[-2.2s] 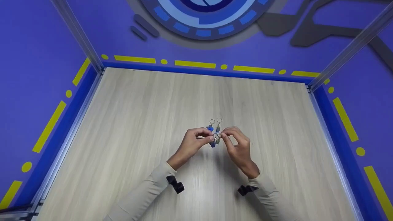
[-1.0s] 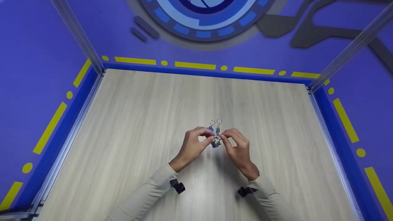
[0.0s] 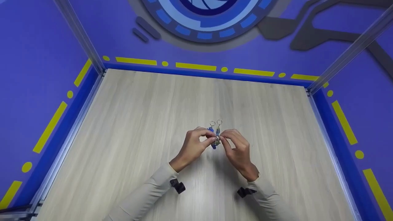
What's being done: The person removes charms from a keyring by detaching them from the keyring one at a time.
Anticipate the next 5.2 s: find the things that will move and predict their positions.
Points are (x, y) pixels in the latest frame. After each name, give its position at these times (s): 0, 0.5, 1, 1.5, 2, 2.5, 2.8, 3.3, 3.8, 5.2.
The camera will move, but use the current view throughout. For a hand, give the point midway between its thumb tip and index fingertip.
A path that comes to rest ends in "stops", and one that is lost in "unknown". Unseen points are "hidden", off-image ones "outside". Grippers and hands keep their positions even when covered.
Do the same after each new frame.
light blue and green charm: (218, 142) (220, 142) (220, 144) (219, 142) (220, 142) (220, 142) (219, 142) (219, 142) (220, 142) (230, 145)
right hand: (222, 139) (227, 138) (226, 137) (226, 138) (225, 138) (225, 138) (224, 138) (224, 139) (224, 139) (235, 142)

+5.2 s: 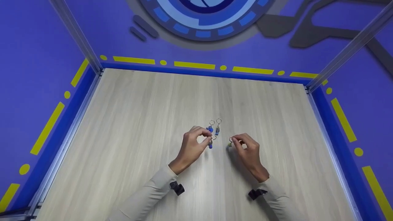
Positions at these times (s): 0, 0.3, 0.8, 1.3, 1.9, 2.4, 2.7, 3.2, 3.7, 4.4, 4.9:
light blue and green charm: (230, 144) (229, 141) (226, 135) (226, 131) stops
right hand: (234, 141) (234, 136) (228, 127) (228, 121) (226, 128) (216, 144) (215, 145) (222, 141) stops

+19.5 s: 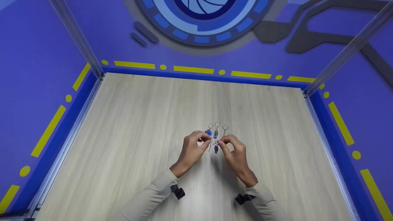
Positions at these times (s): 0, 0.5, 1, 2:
metal keyring with key: (211, 145) (200, 146) (190, 147) (194, 133)
dark blue figure charm: (216, 149) (226, 151) (237, 153) (234, 145)
left hand: (213, 142) (201, 144) (192, 145) (196, 130)
right hand: (221, 144) (231, 147) (241, 149) (235, 135)

